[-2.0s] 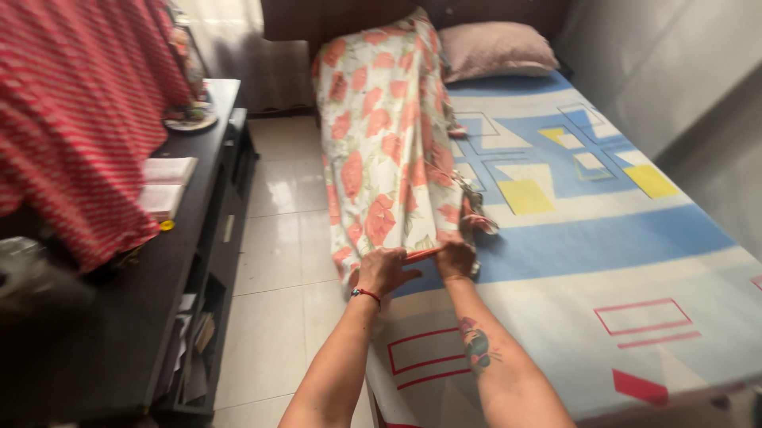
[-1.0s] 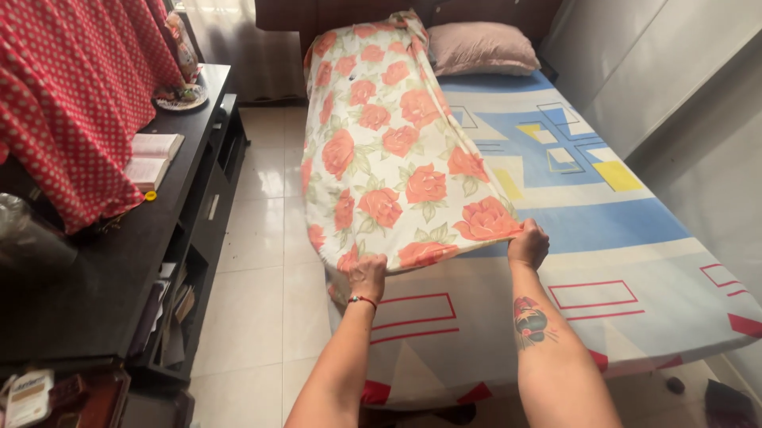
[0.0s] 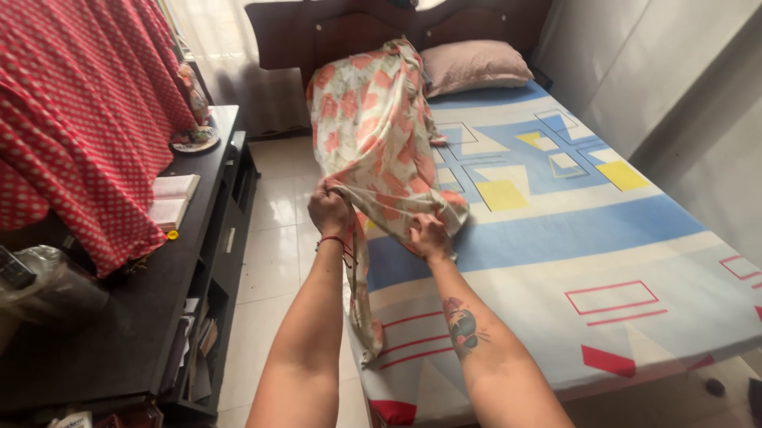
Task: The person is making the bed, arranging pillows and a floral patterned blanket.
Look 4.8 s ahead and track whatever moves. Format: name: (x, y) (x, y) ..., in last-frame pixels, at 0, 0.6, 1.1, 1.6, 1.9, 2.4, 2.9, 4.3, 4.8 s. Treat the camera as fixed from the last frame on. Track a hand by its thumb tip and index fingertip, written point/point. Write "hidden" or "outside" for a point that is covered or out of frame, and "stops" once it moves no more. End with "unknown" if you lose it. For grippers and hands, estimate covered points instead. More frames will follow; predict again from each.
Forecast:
floral patterned blanket: (379, 155) (353, 129) (354, 119) (348, 96) (335, 95) (350, 68) (355, 60) (395, 118) (396, 122)
left hand: (329, 181)/(333, 178) (275, 100)/(277, 93) (295, 53)/(301, 44) (349, 57)/(342, 38) (337, 23)/(341, 15) (349, 57)/(348, 48) (330, 24)/(334, 29) (402, 112)/(408, 105) (403, 109)/(403, 114)
right hand: (410, 228)/(412, 217) (380, 192)/(389, 172) (342, 168)/(364, 132) (351, 40)/(352, 38) (347, 49)/(352, 40) outside (387, 20)/(394, 20) (427, 96)/(442, 83) (427, 104)/(428, 105)

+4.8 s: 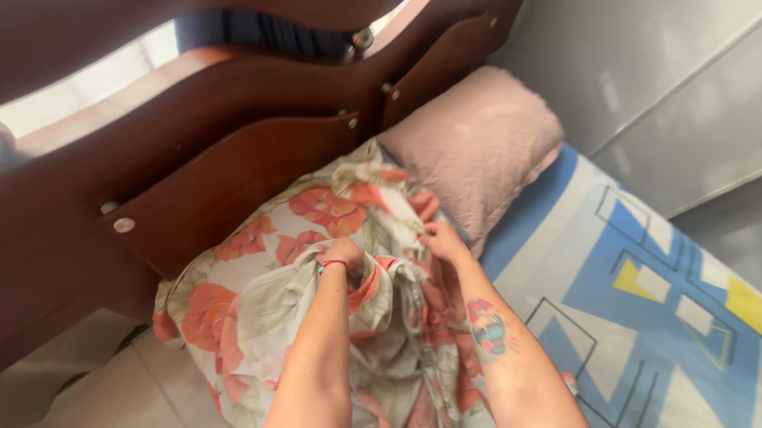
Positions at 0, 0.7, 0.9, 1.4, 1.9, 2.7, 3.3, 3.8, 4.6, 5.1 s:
floral patterned blanket: (363, 297) (360, 354) (373, 376) (346, 425) (372, 405) (313, 392) (442, 397) outside outside outside
left hand: (356, 251)/(350, 247) (434, 260)/(418, 231) (413, 267)/(400, 247) (492, 283)/(488, 252) (375, 275)/(371, 274) (198, 288)/(189, 269) (466, 347)/(406, 297) (714, 346)/(743, 319) (720, 253)/outside (550, 330)/(527, 311)
right hand: (419, 238)/(418, 234) (493, 278)/(487, 263) (524, 299)/(512, 283) (494, 272)/(499, 252) (438, 307)/(451, 263) (347, 260)/(343, 238) (529, 217)/(543, 193) (646, 353)/(688, 278) outside outside

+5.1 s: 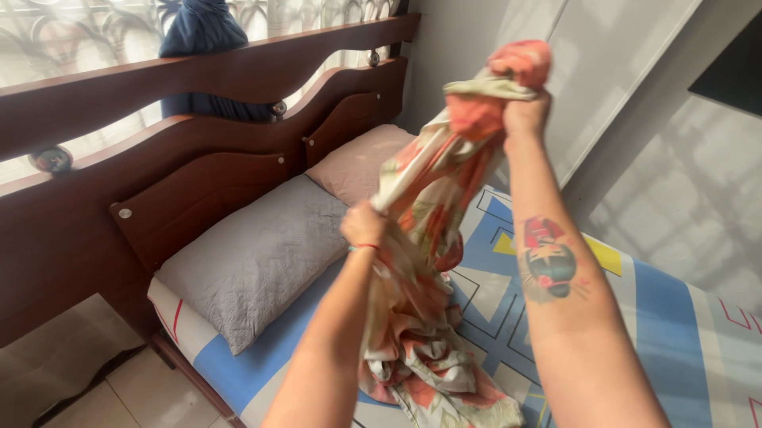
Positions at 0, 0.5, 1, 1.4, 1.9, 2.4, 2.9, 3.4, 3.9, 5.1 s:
floral patterned blanket: (423, 244) (420, 247) (416, 259) (409, 241) (347, 232) (300, 222) (312, 242) (306, 247) (316, 241) (331, 250)
left hand: (383, 210)/(373, 206) (353, 122)/(357, 112) (371, 161)/(374, 156) (295, 174)/(287, 173) (252, 176)/(246, 174) (207, 187)/(198, 191) (230, 248)/(222, 242) (202, 256)/(197, 251) (225, 272)/(196, 279) (269, 284)/(266, 294)
right hand: (511, 77)/(509, 80) (512, 115)/(524, 103) (463, 100)/(468, 94) (550, 98)/(557, 98) (462, 124)/(466, 121) (363, 129)/(369, 122) (297, 209)/(303, 193) (290, 227)/(293, 213) (270, 267)/(273, 243) (271, 234)/(263, 233)

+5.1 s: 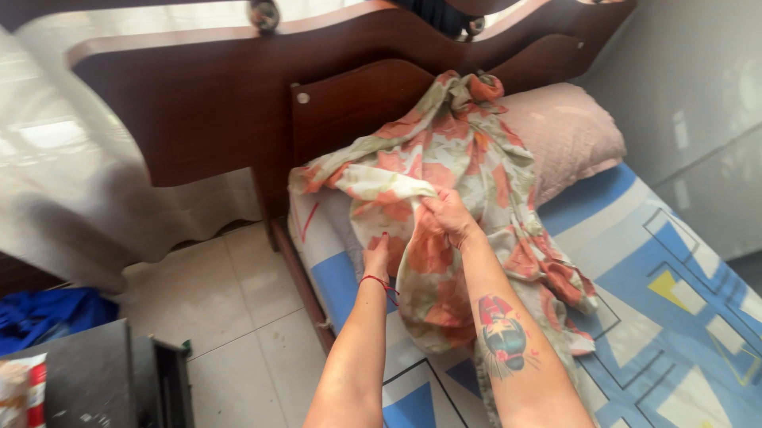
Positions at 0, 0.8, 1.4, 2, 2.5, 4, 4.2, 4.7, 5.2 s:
floral patterned blanket: (470, 232) (462, 227) (435, 221) (425, 228) (429, 254) outside outside outside hidden
left hand: (384, 233)/(375, 239) (362, 195)/(369, 190) (278, 151)/(270, 135) (347, 246)/(337, 223) (403, 324)/(399, 306) outside outside outside outside
right hand: (423, 195)/(415, 190) (396, 212)/(391, 201) (364, 253)/(363, 231) (393, 269)/(394, 254) (467, 346)/(470, 327) outside outside outside outside

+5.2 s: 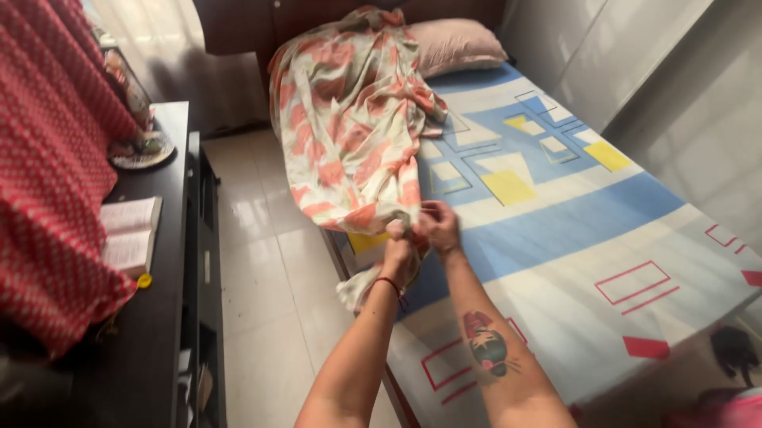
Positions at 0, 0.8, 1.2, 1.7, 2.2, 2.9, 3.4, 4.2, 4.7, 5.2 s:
floral patterned blanket: (357, 133) (376, 156) (414, 175) (413, 182) (415, 181) (433, 169) (441, 171) (402, 246) (410, 263) (403, 255)
left hand: (405, 224)/(418, 231) (435, 278)/(451, 280) (418, 317)/(391, 319) (525, 352)/(516, 348) (508, 392)/(512, 396) (522, 404)/(528, 403) (479, 393)/(480, 393) outside/(435, 422) outside outside
right hand: (419, 220)/(418, 211) (454, 264)/(439, 263) (517, 262)/(503, 256) (512, 327)/(507, 320) (502, 319)/(489, 315) (492, 299)/(490, 297) (532, 279)/(527, 258) (525, 376)/(519, 359) (514, 356)/(513, 354) (546, 323)/(524, 323)

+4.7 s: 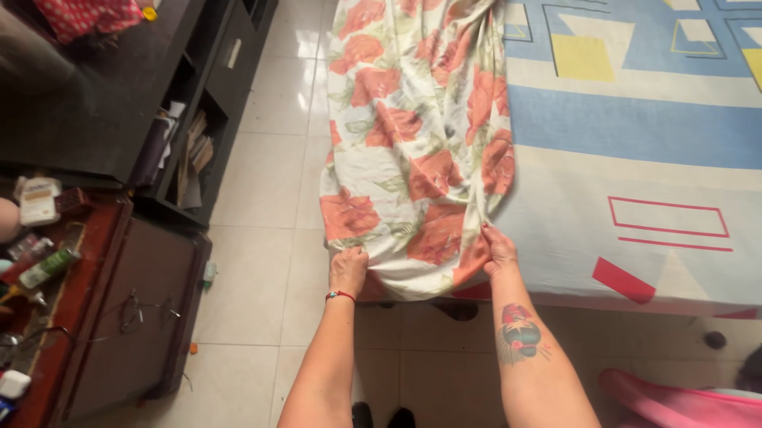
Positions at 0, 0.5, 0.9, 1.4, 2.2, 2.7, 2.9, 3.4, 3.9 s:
floral patterned blanket: (419, 107) (412, 88) (441, 82) (463, 99) (538, 76) stops
left hand: (360, 259)/(360, 261) (366, 258)/(356, 249) (353, 255)/(344, 255) (447, 299)/(446, 290) (604, 276)/(615, 256) outside outside outside outside
right hand: (482, 225)/(482, 224) (529, 194)/(507, 191) (549, 245)/(543, 241) (553, 283)/(552, 286) (745, 273)/(742, 254) outside outside outside outside

